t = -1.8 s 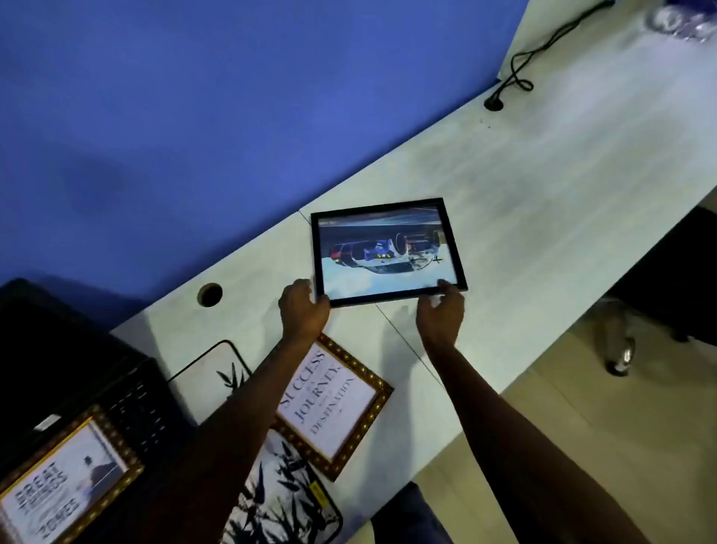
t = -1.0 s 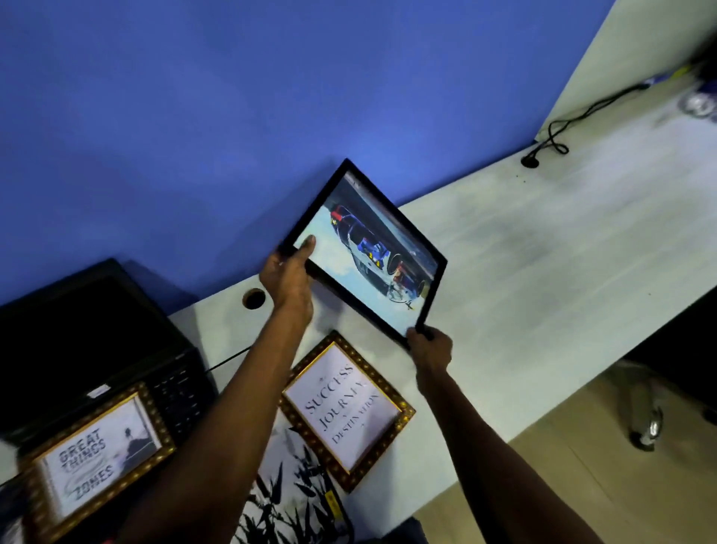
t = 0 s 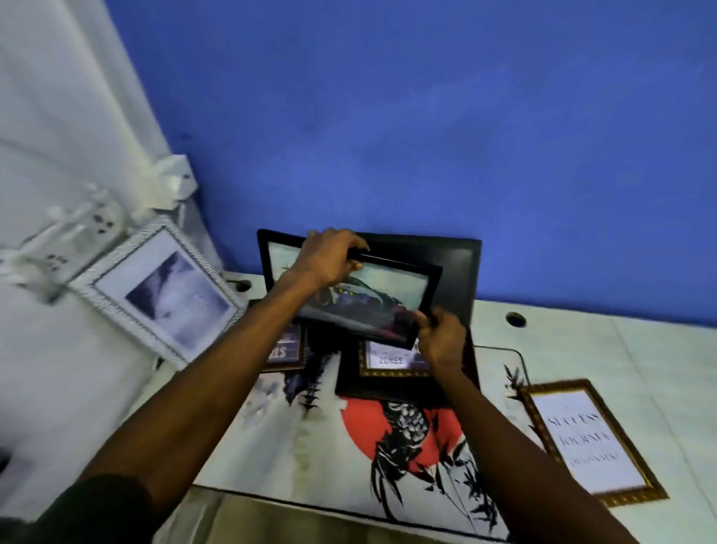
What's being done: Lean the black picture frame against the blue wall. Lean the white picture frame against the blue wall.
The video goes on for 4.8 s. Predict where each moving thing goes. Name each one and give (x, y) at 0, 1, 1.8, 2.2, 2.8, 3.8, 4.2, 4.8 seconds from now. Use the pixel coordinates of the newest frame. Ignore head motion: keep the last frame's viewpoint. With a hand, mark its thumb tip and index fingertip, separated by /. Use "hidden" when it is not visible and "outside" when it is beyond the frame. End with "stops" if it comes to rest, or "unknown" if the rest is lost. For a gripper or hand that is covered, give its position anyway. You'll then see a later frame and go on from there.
black frame with car picture: (350, 292) (282, 238) (297, 254) stops
white patterned 'Small Steps' frame: (166, 294) (166, 294) (166, 294) (166, 294) (172, 291) (348, 296) (445, 271) (588, 270)
left hand: (363, 267)/(366, 248) (224, 215)/(232, 223) (248, 240)/(241, 246) (238, 288)/(241, 297) (159, 323)/(154, 326) (332, 284)/(352, 270) (390, 288)/(385, 275) (522, 282)/(536, 269)
right hand: (419, 315)/(423, 324) (326, 240)/(331, 245) (325, 271)/(340, 271) (279, 287)/(280, 293) (228, 295)/(220, 294) (374, 285)/(368, 272) (501, 294)/(504, 289) (635, 307)/(635, 298)

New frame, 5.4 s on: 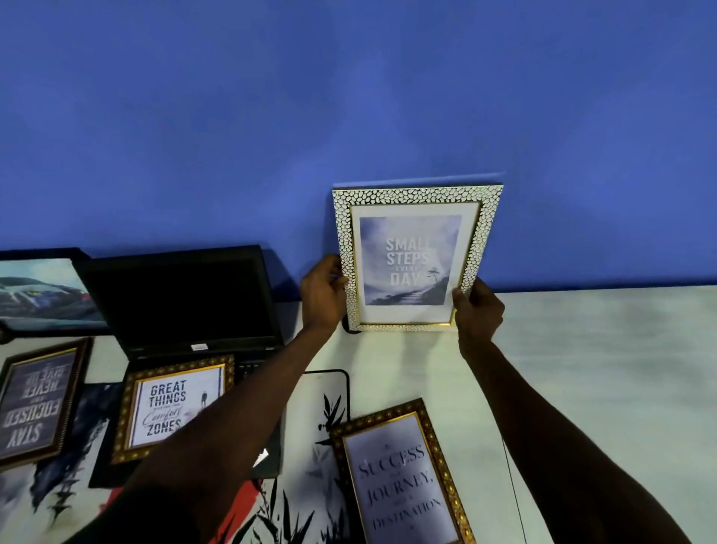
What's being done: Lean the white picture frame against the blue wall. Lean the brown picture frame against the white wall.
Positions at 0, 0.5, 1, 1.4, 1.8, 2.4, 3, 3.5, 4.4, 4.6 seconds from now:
brown and gold 'Success' frame: (401, 485) (401, 485) (398, 486) (396, 463) (257, 399) outside outside outside outside outside
left hand: (337, 284)/(348, 269) (350, 324)/(343, 322) (349, 459)/(334, 470) (348, 457)/(350, 474) (179, 410)/(206, 410) outside outside outside outside outside
right hand: (454, 293)/(459, 279) (430, 329)/(444, 334) (431, 460)/(443, 470) (423, 459)/(429, 461) (285, 416)/(301, 391) outside outside outside (26, 410)/(42, 407) (22, 403)/(55, 388)

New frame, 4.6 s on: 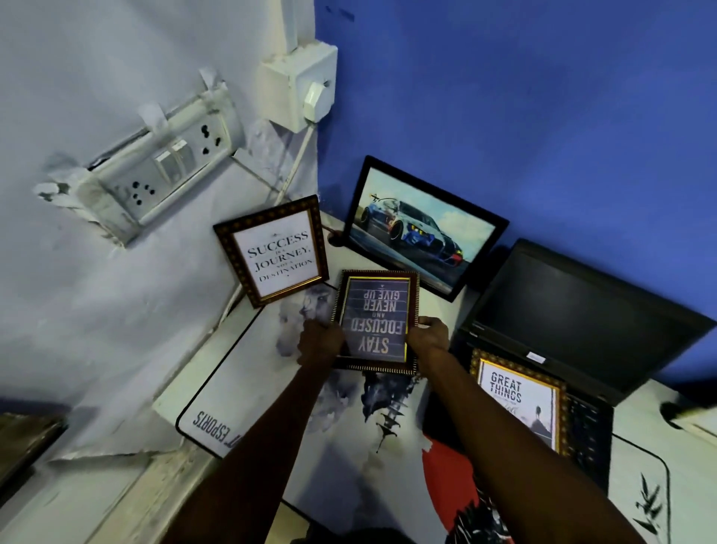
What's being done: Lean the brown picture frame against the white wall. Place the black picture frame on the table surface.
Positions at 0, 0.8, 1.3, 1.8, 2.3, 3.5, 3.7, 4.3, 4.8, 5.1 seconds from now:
dark 'Stay Focused' frame: (376, 320) (583, 386) outside outside outside outside outside outside stops
brown and gold 'Great Things' frame: (518, 400) (518, 400) (518, 400) (518, 400) (518, 400) (518, 400) (518, 400) (515, 405) (517, 384) (452, 379)
left hand: (331, 323)/(324, 329) (496, 393)/(503, 392) (711, 429)/(710, 420) outside outside outside outside/(690, 539) (483, 413)/(466, 398) (493, 401)/(495, 399) (417, 444)/(438, 435)
right hand: (397, 327)/(411, 325) (597, 415)/(602, 385) outside outside outside outside outside (589, 469)/(573, 461) (585, 435)/(564, 426) (485, 430)/(474, 434)

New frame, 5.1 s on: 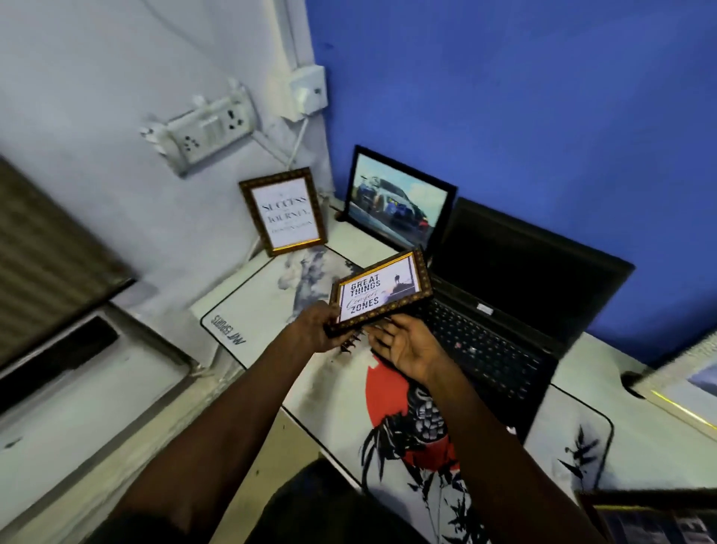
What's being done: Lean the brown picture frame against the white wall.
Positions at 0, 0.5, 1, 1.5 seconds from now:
brown and gold 'Great Things' frame: (379, 289) (297, 268) (241, 266) (237, 285)
left hand: (334, 320)/(349, 314) (257, 298)/(269, 300) (206, 294)/(206, 286) (204, 310)/(203, 308)
right hand: (387, 318)/(376, 317) (305, 290)/(302, 290) (273, 282)/(276, 267) (267, 291)/(276, 278)

